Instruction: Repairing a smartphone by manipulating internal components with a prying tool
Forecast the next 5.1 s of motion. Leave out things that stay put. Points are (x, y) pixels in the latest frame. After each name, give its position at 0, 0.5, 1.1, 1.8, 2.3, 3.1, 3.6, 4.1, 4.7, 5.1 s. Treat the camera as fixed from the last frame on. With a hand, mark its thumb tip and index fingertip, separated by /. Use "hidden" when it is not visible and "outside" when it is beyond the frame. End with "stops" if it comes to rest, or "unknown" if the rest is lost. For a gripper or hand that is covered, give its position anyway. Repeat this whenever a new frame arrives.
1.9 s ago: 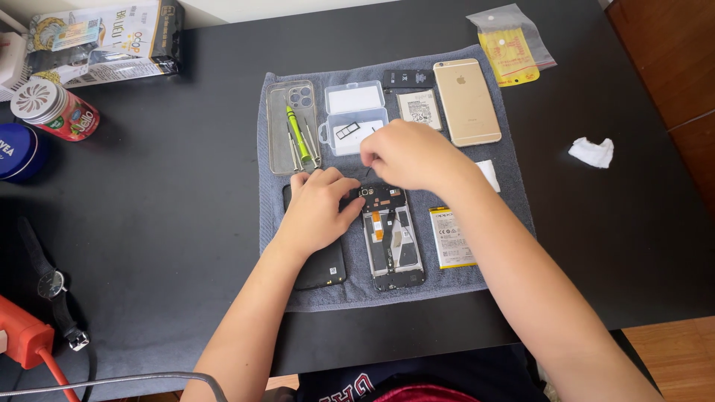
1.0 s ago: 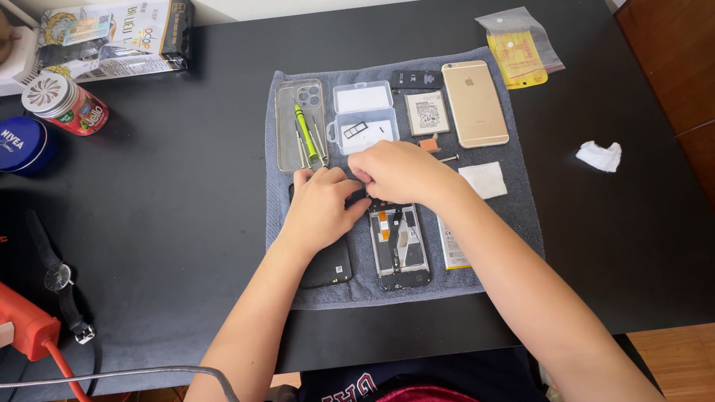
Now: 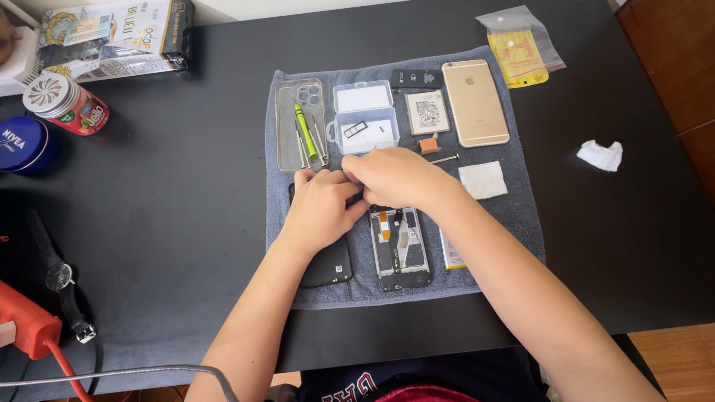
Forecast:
left hand: (367, 202)/(357, 201) (366, 203)/(360, 199) (363, 203)/(360, 198) (363, 206)/(362, 196) (360, 205)/(360, 196) (363, 204)/(361, 193) (365, 204)/(363, 194) (375, 216)/(367, 188) (364, 187)/(362, 172) (363, 182)/(362, 181)
right hand: (373, 188)/(358, 178) (373, 188)/(357, 176) (373, 191)/(354, 175) (372, 190)/(355, 174) (375, 179)/(359, 169) (393, 101)/(384, 92) (429, 163)/(424, 158) (413, 167)/(414, 169) (417, 154)/(411, 152) (416, 153)/(410, 154)

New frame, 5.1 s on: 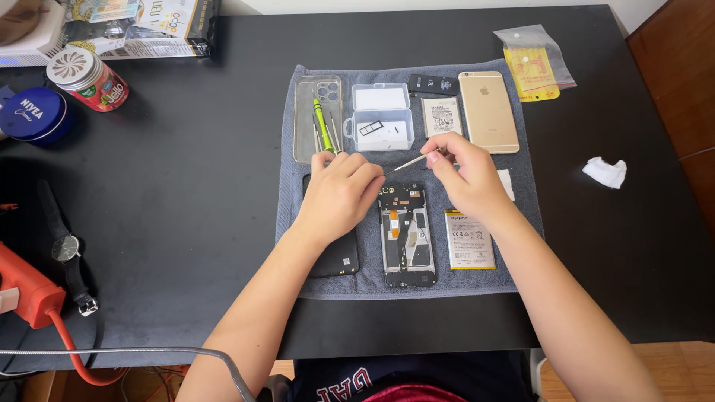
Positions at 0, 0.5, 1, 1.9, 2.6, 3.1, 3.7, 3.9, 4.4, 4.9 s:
left hand: (378, 179)/(377, 177) (378, 178)/(376, 178) (388, 184)/(385, 185) (388, 199)/(387, 189) (386, 209)/(383, 186) stops
right hand: (432, 154)/(426, 155) (433, 152)/(420, 150) (426, 162)/(412, 161) (429, 162)/(425, 141) (425, 168)/(413, 154) (419, 169)/(408, 158) (417, 167)/(405, 152) (417, 168)/(404, 153) (419, 168)/(405, 153) (413, 168)/(409, 152)

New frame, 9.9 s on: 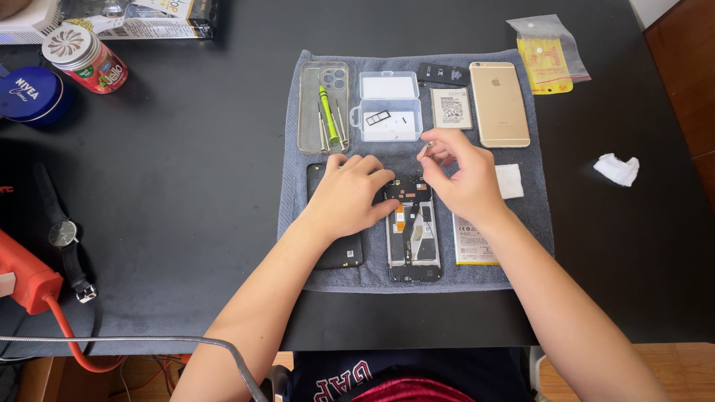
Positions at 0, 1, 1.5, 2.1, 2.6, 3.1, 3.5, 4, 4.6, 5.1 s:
thin silver precision screwdriver: (426, 155) (423, 170) (424, 171) (425, 175) (417, 184) (417, 184) (416, 188) hidden hidden hidden
right hand: (426, 157)/(423, 141) (427, 159)/(413, 152) (427, 161)/(416, 154) (427, 160)/(419, 156) (421, 172)/(410, 168) (421, 172)/(409, 169) (418, 178)/(415, 183) (415, 176)/(410, 179) (415, 179)/(407, 174) (416, 178)/(404, 171)

